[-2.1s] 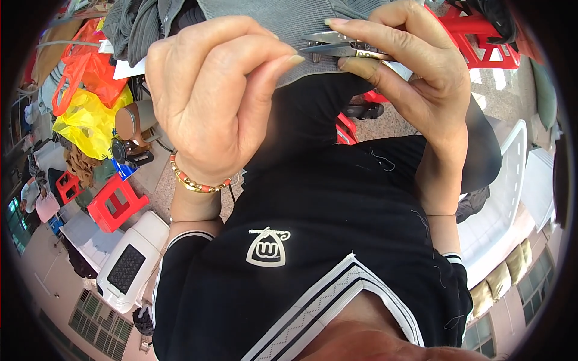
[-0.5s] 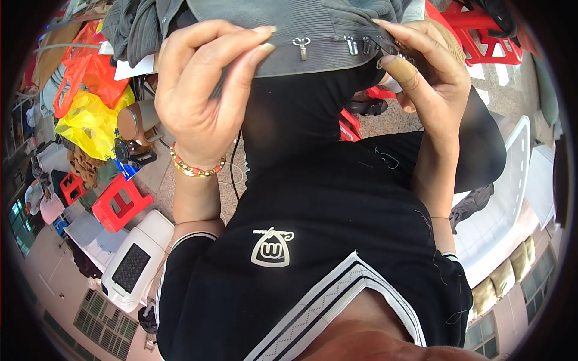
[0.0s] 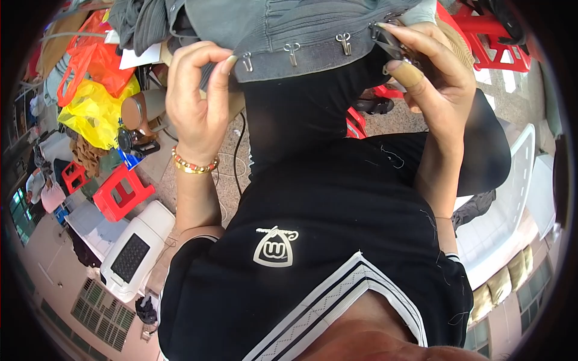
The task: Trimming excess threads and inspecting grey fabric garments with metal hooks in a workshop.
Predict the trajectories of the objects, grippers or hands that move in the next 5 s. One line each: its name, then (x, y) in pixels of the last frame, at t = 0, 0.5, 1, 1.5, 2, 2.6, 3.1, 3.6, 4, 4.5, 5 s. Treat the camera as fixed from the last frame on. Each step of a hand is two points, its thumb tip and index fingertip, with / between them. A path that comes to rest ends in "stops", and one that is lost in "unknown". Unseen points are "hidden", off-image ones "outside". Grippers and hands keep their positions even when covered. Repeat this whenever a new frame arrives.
metal thread snips: (397, 51) (397, 55) (399, 56) (380, 84) (378, 97) (408, 47) (410, 25) (387, 47) (378, 47) (427, 38) (410, 49)
grey ribbed garment with metal hooks: (289, 27) (288, 24) (288, 24) (288, 24) (288, 24) (319, 9) (329, 6) (342, 12) (343, 9) outside outside
left hand: (229, 60)/(225, 54) (235, 54)/(232, 35) (287, 46)/(291, 35) (265, 51)/(253, 31) (297, 57)/(309, 32) (307, 55)/(326, 28) (326, 44)/(331, 26) (313, 26)/(319, 14) (312, 24)/(319, 15) (334, 42)/(354, 17) (334, 25)/(340, 17)
right hand: (394, 67)/(388, 28) (389, 72)/(384, 30) (382, 79)/(386, 33) (342, 77)/(355, 51) (376, 90)/(354, 66) (374, 58)/(383, 40) (351, 36)/(370, 16) (372, 61)/(371, 20) (366, 65)/(367, 21) (433, 82)/(458, 58) (391, 59)/(398, 27)

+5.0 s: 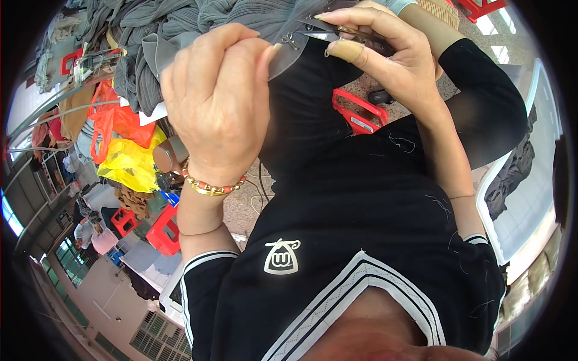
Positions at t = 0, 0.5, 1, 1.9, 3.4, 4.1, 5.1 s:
metal thread snips: (345, 33) (337, 38) (336, 28) (321, 69) (269, 86) (327, 37) (307, 57)
grey ribbed garment with metal hooks: (262, 14) (259, 13) (254, 13) (241, 62) (229, 70) (245, 48) (250, 40)
left hand: (265, 50)/(262, 43) (258, 46)/(257, 47) (251, 53)/(257, 55) (220, 116)/(206, 112) (241, 105)/(230, 103) (255, 89)/(244, 69) (262, 73)/(255, 69)
right hand: (332, 52)/(323, 18) (328, 62)/(315, 18) (323, 50)/(317, 10) (308, 77)/(298, 63) (292, 90)/(253, 69) (318, 68)/(306, 20) (308, 78)/(282, 37)

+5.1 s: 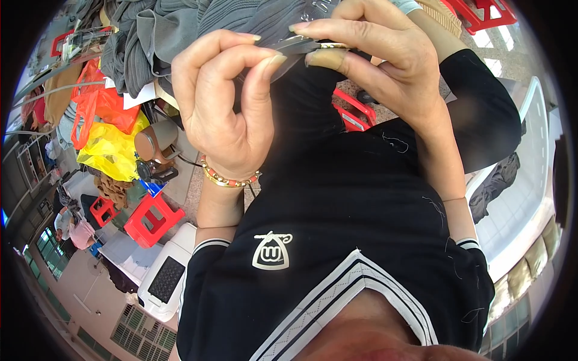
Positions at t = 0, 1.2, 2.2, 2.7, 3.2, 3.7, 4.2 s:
metal thread snips: (323, 43) (346, 26) (313, 11) (259, 25) outside outside (326, 3)
grey ribbed garment with metal hooks: (262, 18) (241, 36) (238, 11) (222, 16) (222, 22) (222, 22) outside
left hand: (270, 54)/(264, 49) (211, 103)/(205, 99) (206, 45)/(207, 35) (194, 50)/(201, 38) (199, 54)/(187, 37) (263, 39)/(254, 9) (246, 27)/(241, 18)
right hand: (320, 66)/(301, 18) (340, 54)/(327, 11) (316, 34)/outside (264, 44)/(244, 12) (289, 19)/outside (336, 15)/outside (320, 24)/outside

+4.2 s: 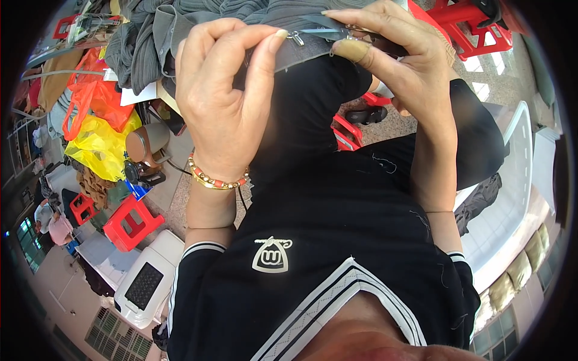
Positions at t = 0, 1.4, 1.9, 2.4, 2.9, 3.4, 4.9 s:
metal thread snips: (349, 32) (358, 51) (354, 67) (333, 75) (351, 58) (372, 57) (385, 33)
grey ribbed garment with metal hooks: (284, 14) (267, 55) (278, 53) (274, 53) (269, 50) (269, 50) (283, 34)
left hand: (272, 42)/(269, 33) (247, 116)/(235, 107) (258, 93)/(254, 68) (267, 86)/(261, 78) (281, 114)/(271, 108) (282, 67)/(293, 38) (233, 96)/(214, 77)
right hand: (340, 52)/(335, 14) (357, 64)/(340, 35) (349, 86)/(335, 49) (333, 92)/(311, 53) (339, 79)/(334, 34) (356, 75)/(356, 36) (372, 42)/(368, 18)

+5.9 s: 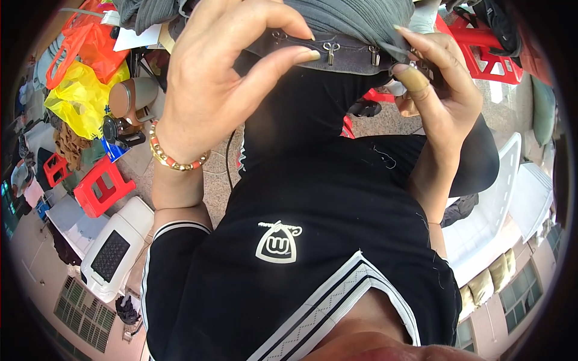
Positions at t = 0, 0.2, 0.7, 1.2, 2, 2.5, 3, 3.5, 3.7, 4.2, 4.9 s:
metal thread snips: (412, 59) (397, 59) (384, 59) (386, 59) (374, 61) (359, 60) (423, 35) (430, 38) (434, 39) (405, 63) (390, 67)
grey ribbed garment with metal hooks: (334, 18) (334, 20) (336, 22) (333, 22) (323, 22) (308, 18) (324, 15) (326, 13) (343, 10) (345, 14) (360, 10)
left hand: (295, 53)/(299, 29) (295, 51)/(303, 30) (295, 46)/(304, 29) (290, 52)/(300, 41) (284, 57)/(292, 51) (317, 94)/(325, 83) (310, 73)/(318, 60) (312, 75)/(309, 52) (323, 66)/(340, 28) (331, 51)/(343, 38) (347, 43)/(349, 32)
right hand: (398, 69)/(401, 32) (381, 73)/(390, 29) (372, 79)/(377, 33) (374, 76)/(376, 33) (371, 80)/(364, 37) (366, 83)/(356, 41) (389, 33)/(392, 23) outside (397, 34)/outside (390, 76)/(403, 35) (386, 81)/(395, 42)

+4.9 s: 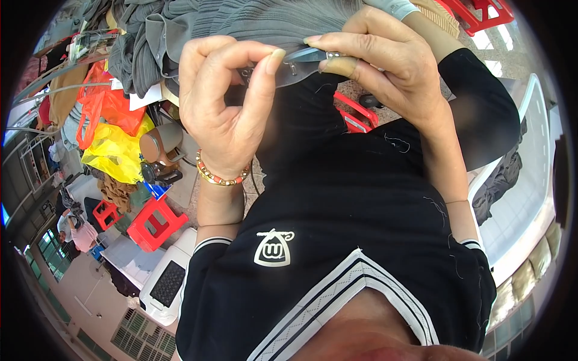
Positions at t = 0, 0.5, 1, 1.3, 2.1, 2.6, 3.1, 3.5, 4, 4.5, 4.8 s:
metal thread snips: (329, 56) (362, 7) (355, 10) (350, 13) (311, 64) (311, 66) (291, 74) (290, 70) (344, 53) (349, 62) (362, 72)
grey ribbed garment with metal hooks: (271, 23) (269, 34) (254, 51) (251, 48) (245, 52) (248, 48) (242, 52) (241, 52) (266, 54) (265, 9) (271, 5)
left hand: (276, 56)/(268, 49) (248, 87)/(208, 81) (212, 92)/(189, 80) (241, 91)/(228, 76) (230, 92)/(218, 87) (240, 81)/(229, 76) (243, 86)/(233, 83) (243, 95)/(235, 92) (270, 98)/(266, 78) (269, 74)/(268, 71) (290, 85)/(285, 87)
right hand: (334, 71)/(318, 32) (342, 18)/(333, 1) outside (337, 24)/outside (315, 82)/(282, 45) (319, 81)/(284, 44) (303, 87)/(263, 56) (304, 86)/(268, 58) (334, 78)/(323, 26) (343, 83)/(335, 35) (355, 85)/(353, 44)

